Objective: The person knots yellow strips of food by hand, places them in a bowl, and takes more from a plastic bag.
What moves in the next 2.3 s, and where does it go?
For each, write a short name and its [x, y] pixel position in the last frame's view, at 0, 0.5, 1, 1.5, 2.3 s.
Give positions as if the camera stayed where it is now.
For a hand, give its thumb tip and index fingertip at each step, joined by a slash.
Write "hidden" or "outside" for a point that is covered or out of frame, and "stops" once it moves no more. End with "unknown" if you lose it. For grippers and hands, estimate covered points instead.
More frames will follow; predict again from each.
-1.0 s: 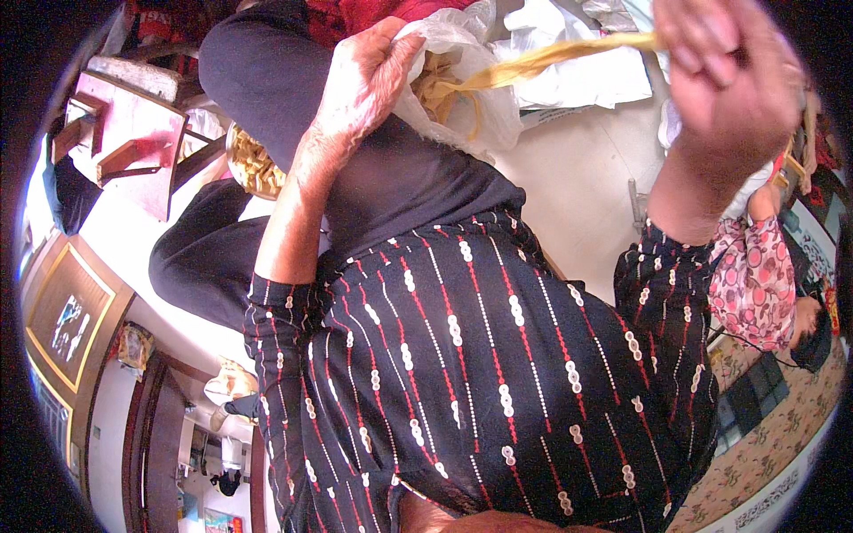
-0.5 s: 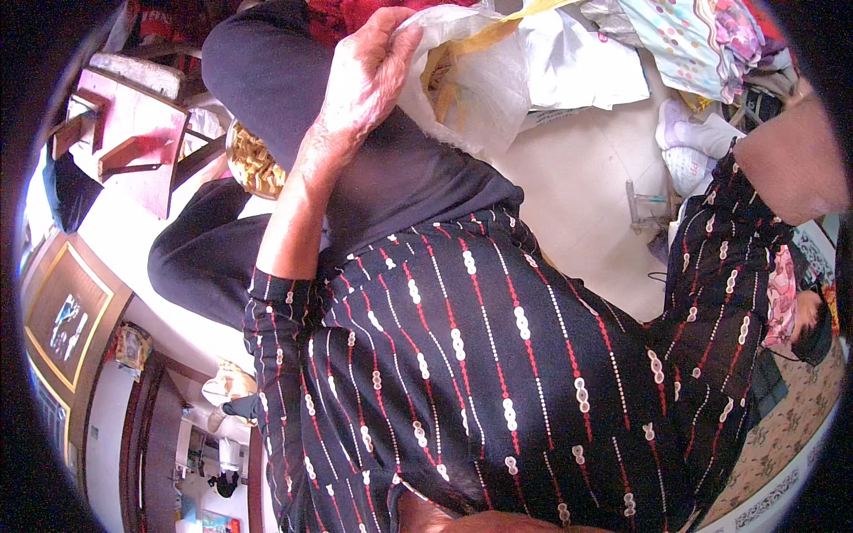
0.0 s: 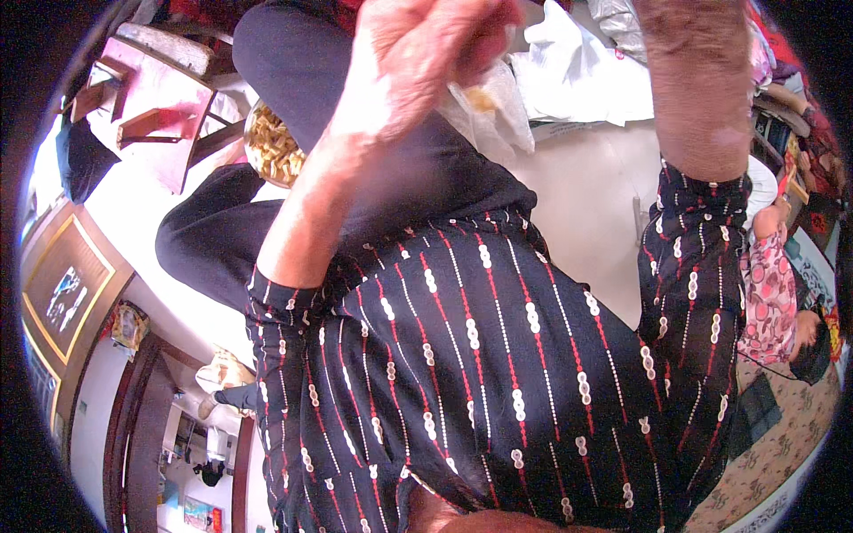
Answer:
long yellow food strip: [291, 180] [208, 248] [166, 252] [180, 129] [187, 224]
left hand: outside/[507, 12] [65, 393]/[95, 393] unknown

